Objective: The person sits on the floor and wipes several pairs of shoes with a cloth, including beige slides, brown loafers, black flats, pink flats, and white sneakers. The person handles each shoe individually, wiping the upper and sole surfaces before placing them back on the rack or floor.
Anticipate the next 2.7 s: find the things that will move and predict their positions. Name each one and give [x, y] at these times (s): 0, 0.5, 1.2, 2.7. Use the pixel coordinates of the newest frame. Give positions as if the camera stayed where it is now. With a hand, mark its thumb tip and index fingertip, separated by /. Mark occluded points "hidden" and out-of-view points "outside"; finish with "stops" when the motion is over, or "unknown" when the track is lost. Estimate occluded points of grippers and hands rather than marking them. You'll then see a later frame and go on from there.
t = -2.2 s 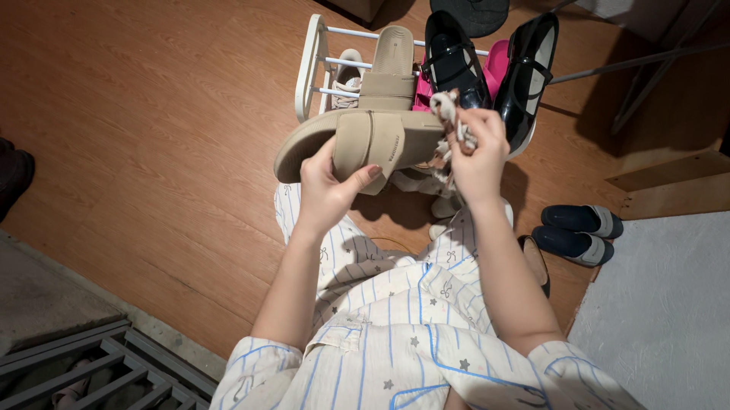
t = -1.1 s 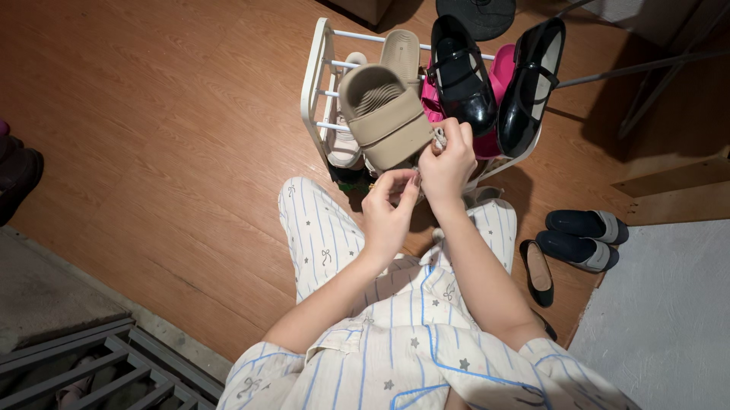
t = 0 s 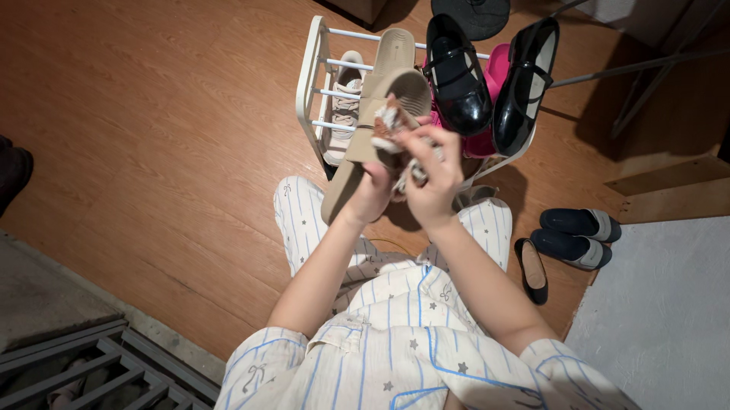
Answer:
brown and white cloth: [401, 142] [401, 154] [432, 123] [403, 189]
beige slide: [371, 142] [357, 165] [362, 159] [376, 127]
left hand: [363, 167]/[406, 113] [420, 188]/[424, 162] [395, 187]/[408, 171] [315, 113]/[358, 93]
right hand: [410, 161]/[402, 134] [405, 170]/[399, 150] [447, 144]/[433, 120] [416, 189]/[412, 180]

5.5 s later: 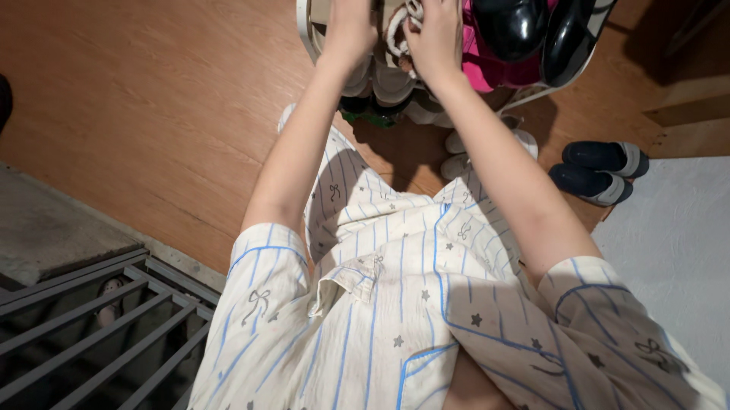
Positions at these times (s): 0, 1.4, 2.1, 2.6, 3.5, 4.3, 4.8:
brown and white cloth: [401, 34] [444, 134] [477, 176] [542, 73] [488, 39] [486, 64] [425, 114]
beige slide: [388, 17] [442, 40] stops
brown buckle sandal: hidden [442, 84] [460, 109] [461, 100] [432, 76] [400, 76] [422, 68]
right hand: [409, 20]/outside [452, 117]/[452, 112] [479, 151]/[476, 147] [570, 54]/[571, 27] [486, 45]/[488, 24] [489, 56]/[495, 35] [439, 119]/[435, 100]

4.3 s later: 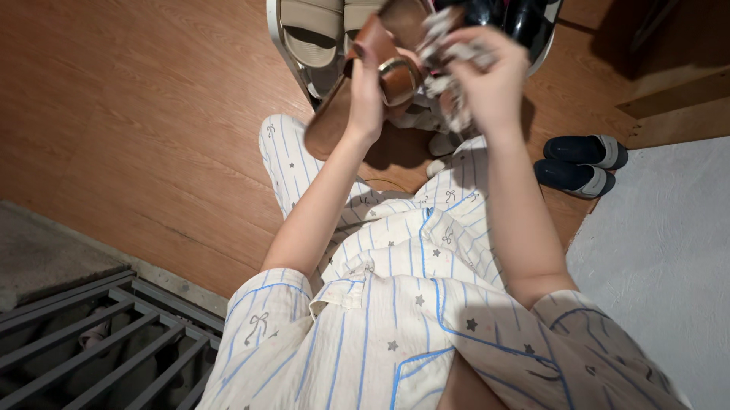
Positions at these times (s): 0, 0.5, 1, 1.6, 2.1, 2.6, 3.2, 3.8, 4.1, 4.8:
brown and white cloth: [447, 63] [394, 112] [396, 126] [384, 164] [468, 62] [453, 54] [413, 81] [417, 78] [462, 41] [519, 47]
brown buckle sandal: [367, 77] [387, 69] [381, 72] [368, 57] [389, 75] [376, 79] [377, 72] [394, 86] [404, 103] [442, 50]
left hand: [356, 49]/[395, 44] [309, 38]/[376, 1] [296, 43]/[359, 17] [284, 20]/outside [399, 45]/[428, 68] [432, 103]/[429, 111] [411, 139]/[419, 140] [400, 147]/[394, 141] [399, 170]/[397, 166] [409, 99]/[378, 80]
right hand: [450, 55]/[453, 35] [408, 116]/[401, 99] [407, 133]/[398, 115] [392, 158]/[386, 146] [476, 67]/[477, 47] [481, 65]/[478, 43] [418, 85]/[413, 69] [425, 81]/[429, 61] [459, 31]/outside [502, 49]/[536, 21]

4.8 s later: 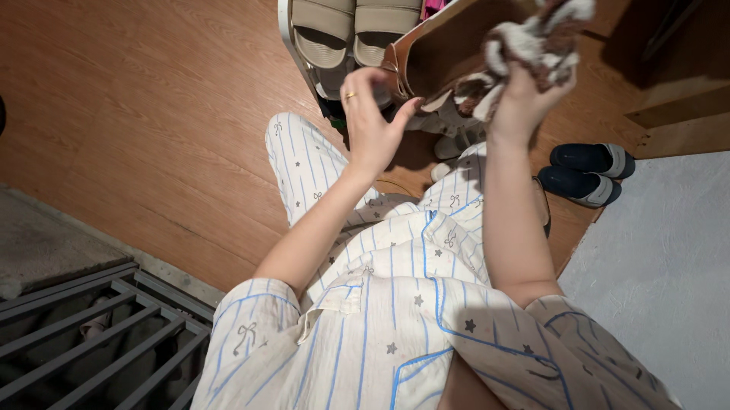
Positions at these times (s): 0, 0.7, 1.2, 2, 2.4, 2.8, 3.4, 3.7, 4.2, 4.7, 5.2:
brown and white cloth: [527, 55] [501, 53] [456, 37] [448, 52] [412, 66] [490, 38] [417, 87] [382, 89] [376, 129] [380, 130] [400, 134]
brown buckle sandal: [451, 55] [402, 65] [390, 82] [398, 83] [395, 89] [409, 73] [388, 58] [404, 59] [389, 71] [369, 99] [375, 102]
left hand: [416, 102]/[385, 82] [382, 99]/[400, 91] [391, 119]/[396, 107] [342, 90]/[367, 86] [359, 89]/[383, 96] [351, 84]/[373, 86] [325, 72]/[359, 66] [330, 75]/[388, 58] [301, 75]/[373, 48] [325, 107]/[355, 97] [332, 111]/[357, 102]
right hand: [510, 56]/[545, 29] [498, 58]/[539, 14] [472, 45]/[464, 12] [462, 52]/[455, 28] [434, 75]/[415, 55] [504, 33]/outside [423, 92]/[431, 69] [389, 108]/[389, 79] [389, 141]/[385, 122] [385, 146]/[391, 117] [403, 140]/[407, 107]

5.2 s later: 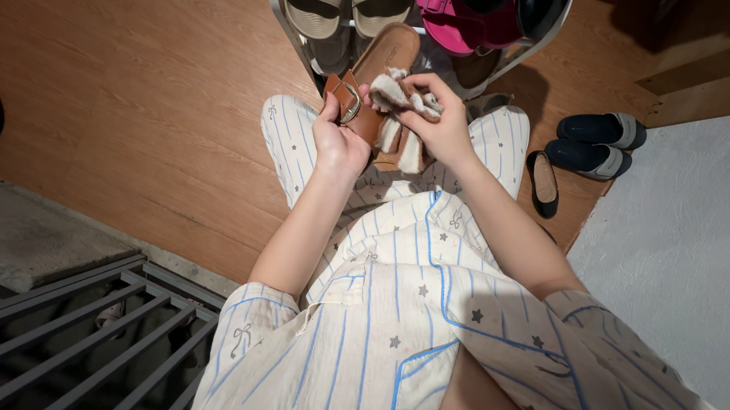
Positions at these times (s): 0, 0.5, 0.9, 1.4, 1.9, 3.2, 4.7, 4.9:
brown and white cloth: [399, 112] [409, 109] [443, 89] [442, 33] [437, 43] [386, 93] [253, 82] [258, 85]
beige slide: [314, 11] [314, 11] [314, 11] [314, 11] outside [263, 75] [249, 115] [257, 116]
beige slide: [380, 10] [380, 10] [380, 10] [380, 10] outside [316, 58] [263, 86] [278, 87]
brown buckle sandal: [371, 80] [405, 30] [429, 4] outside outside [356, 37] [214, 36] [220, 37]
left hand: [326, 91]/[352, 81] [366, 55]/[388, 51] [408, 77]/[416, 86] outside outside [311, 83]/[302, 66] [245, 98]/[236, 86] [247, 92]/[241, 82]
right hand: [402, 118]/[405, 82] [410, 105]/[416, 78] [444, 73]/[454, 49] [444, 18]/outside [439, 32]/[445, 16] [388, 86]/[387, 67] [254, 79]/[248, 63] [260, 82]/[254, 65]

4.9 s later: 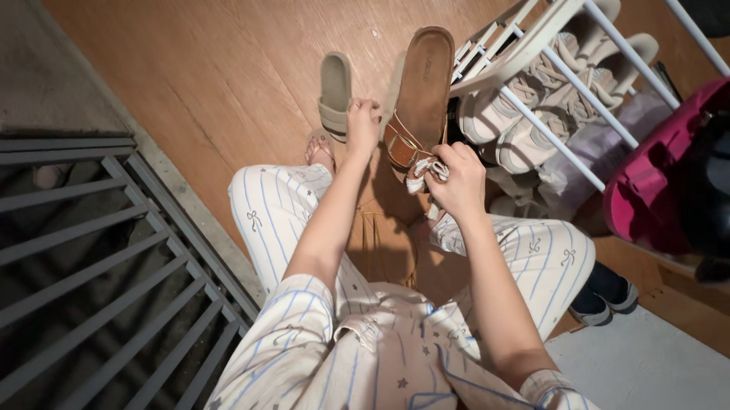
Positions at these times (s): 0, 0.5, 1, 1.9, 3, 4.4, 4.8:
brown and white cloth: [425, 174] [483, 261] [485, 299] [522, 288] hidden [425, 257] [413, 201]
brown buckle sandal: [420, 105] [489, 179] [477, 259] [546, 228] [539, 225] [416, 217] [405, 158]
glossy black Mary Jane shoe: [707, 199] [707, 199] [707, 199] [707, 199] [625, 165] [320, 150] [304, 125]
glossy black Mary Jane shoe: outside outside outside outside [703, 241] [385, 174] [348, 125]
left hand: [376, 116]/[377, 105] [420, 185]/[428, 177] [433, 209]/[442, 198] [590, 237]/[618, 226] [671, 212]/[689, 210] [383, 188]/[370, 179] [355, 149]/[343, 142]
right hand: [428, 170]/[436, 155] [488, 250]/[498, 238] [487, 293]/[497, 285] [518, 289]/[531, 272] [510, 286]/[529, 272] [427, 249]/[430, 237] [414, 193]/[417, 183]

